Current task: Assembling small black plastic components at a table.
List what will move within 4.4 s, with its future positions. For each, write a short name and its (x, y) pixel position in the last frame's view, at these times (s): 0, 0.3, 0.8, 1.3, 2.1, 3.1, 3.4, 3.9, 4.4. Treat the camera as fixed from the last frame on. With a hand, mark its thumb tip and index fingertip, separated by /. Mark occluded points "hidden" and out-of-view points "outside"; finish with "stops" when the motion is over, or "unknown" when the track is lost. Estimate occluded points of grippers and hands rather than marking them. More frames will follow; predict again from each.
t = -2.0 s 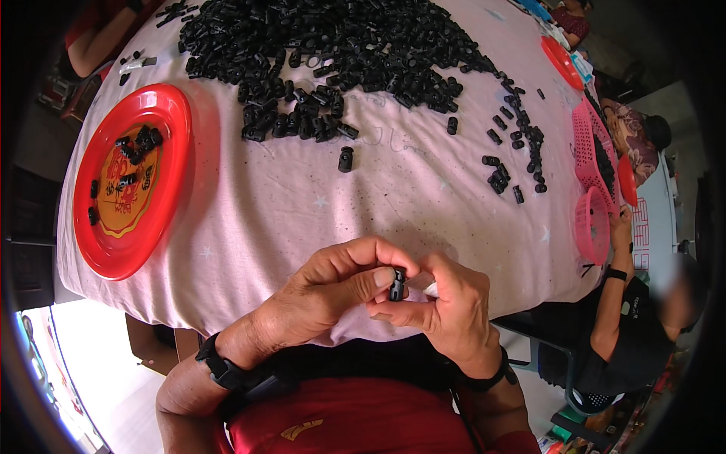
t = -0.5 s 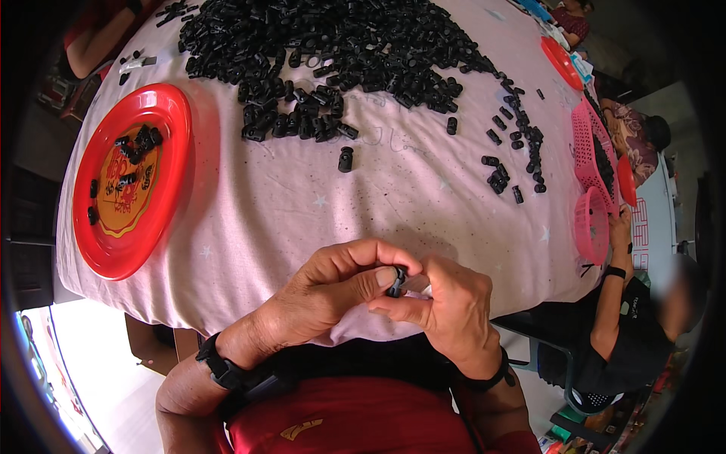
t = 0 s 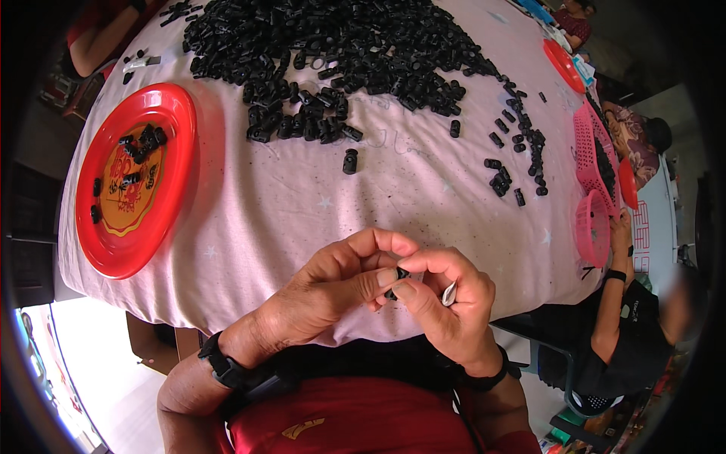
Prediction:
small black plastic component: (351, 161) (351, 161) (351, 161) (350, 160) (392, 270) (393, 272) (391, 268) (393, 275) (396, 280)
small silver trimming blade: (448, 294) (459, 287) (450, 286) (438, 293) (444, 296) (446, 303) (440, 316) (436, 290) (429, 289)
left hand: (399, 276)/(414, 249) (380, 267)/(394, 239) (124, 143)/(126, 126) (346, 171)/(342, 155) (383, 274)/(391, 259) (384, 268)/(405, 266) (383, 266)/(406, 256) (387, 270)/(408, 258) (389, 277)/(414, 266)
right hand: (401, 288)/(409, 264) (419, 271)/(424, 259) (412, 271)/(419, 266) (402, 280)/(410, 275) (395, 295)/(409, 258) (390, 296)/(403, 253) (392, 291)/(406, 256) (377, 305)/(420, 281) (374, 306)/(422, 277)

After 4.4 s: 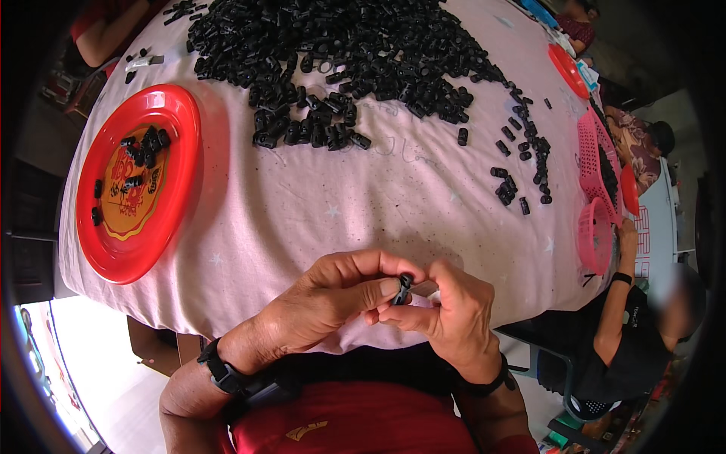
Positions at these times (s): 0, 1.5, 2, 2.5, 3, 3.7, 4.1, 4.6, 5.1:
small black plastic component: (403, 289) (400, 287) (398, 289) (400, 274) (398, 288) stops
small silver trimming blade: (434, 297) hidden (448, 310) (452, 310) (437, 297) (432, 297) (431, 297) (432, 296) (446, 304)
left hand: (396, 286)/(421, 275) (397, 284)/(417, 277) (394, 276)/(410, 261) (386, 275)/(403, 266) (394, 278)/(418, 274) (397, 283)/(420, 272) (397, 282)/(420, 271) (398, 284)/(417, 277) (395, 280)/(408, 264)
right hand: (380, 314)/(428, 285) (372, 316)/(423, 295) (410, 298)/(414, 271) (408, 298)/(418, 281) (383, 316)/(421, 285) (377, 317)/(424, 289) (377, 315)/(424, 289) (378, 314)/(420, 287) (397, 298)/(414, 275)

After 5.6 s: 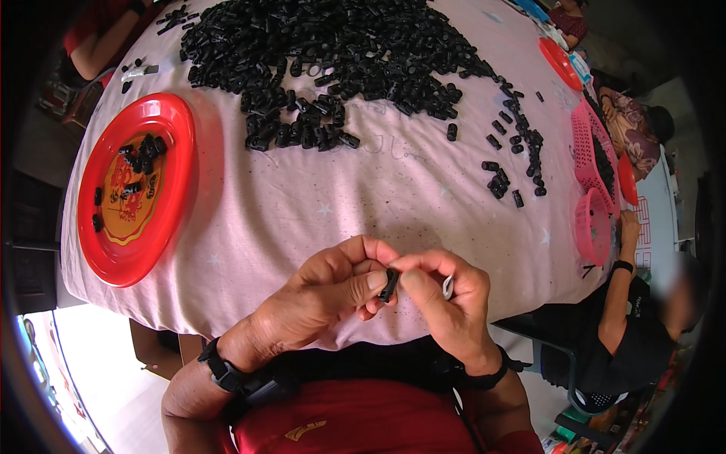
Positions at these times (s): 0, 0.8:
small black plastic component: (389, 285) (232, 175)
left hand: (386, 277)/(400, 263) (209, 167)/(233, 154)
right hand: (400, 277)/(399, 272) (436, 260)/(434, 277)

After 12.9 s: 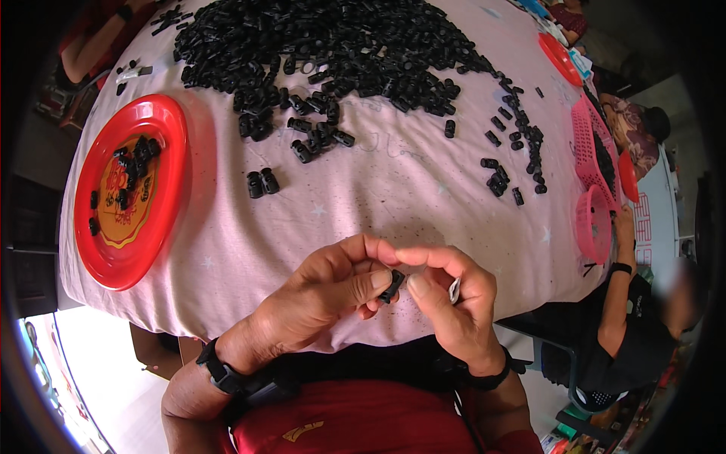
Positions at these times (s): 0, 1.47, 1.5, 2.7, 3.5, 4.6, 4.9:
small black plastic component: (270, 180) (270, 180) (270, 180) (270, 180) (386, 264) (385, 257) (386, 256)
small silver trimming blade: (455, 291) (436, 328) (435, 331) (444, 312) (448, 306) (422, 313) (436, 312)
left hand: (389, 277)/(402, 262) (385, 273)/(402, 262) (385, 274)/(402, 262) (222, 180)/(228, 155) (375, 278)/(395, 237) (377, 249)/(394, 240) (375, 248)/(390, 241)
right hand: (409, 281)/(407, 263) (400, 275)/(413, 271) (401, 275)/(414, 271) (402, 295)/(420, 299) (400, 297)/(418, 262) (386, 278)/(400, 239) (392, 282)/(401, 255)

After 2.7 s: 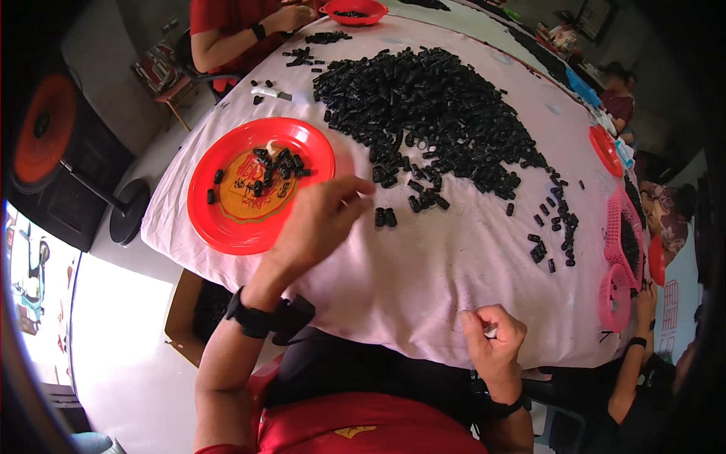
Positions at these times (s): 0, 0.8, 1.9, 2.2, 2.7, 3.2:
small black plastic component: (390, 217) (464, 282) (461, 281) (461, 281) (470, 287) (467, 291)
small silver trimming blade: (490, 331) (495, 324) (479, 321) (488, 322) (505, 307) (503, 307)
left hand: (362, 205)/(367, 190) (456, 290)/(469, 269) (457, 275)/(466, 275) (455, 275)/(463, 275) (459, 282)/(462, 286) (461, 285)/(464, 288)
right hand: (463, 315)/(475, 321) (464, 314)/(480, 291) (457, 299)/(474, 269) (460, 302)/(472, 281) (481, 292)/(480, 280) (478, 292)/(473, 282)

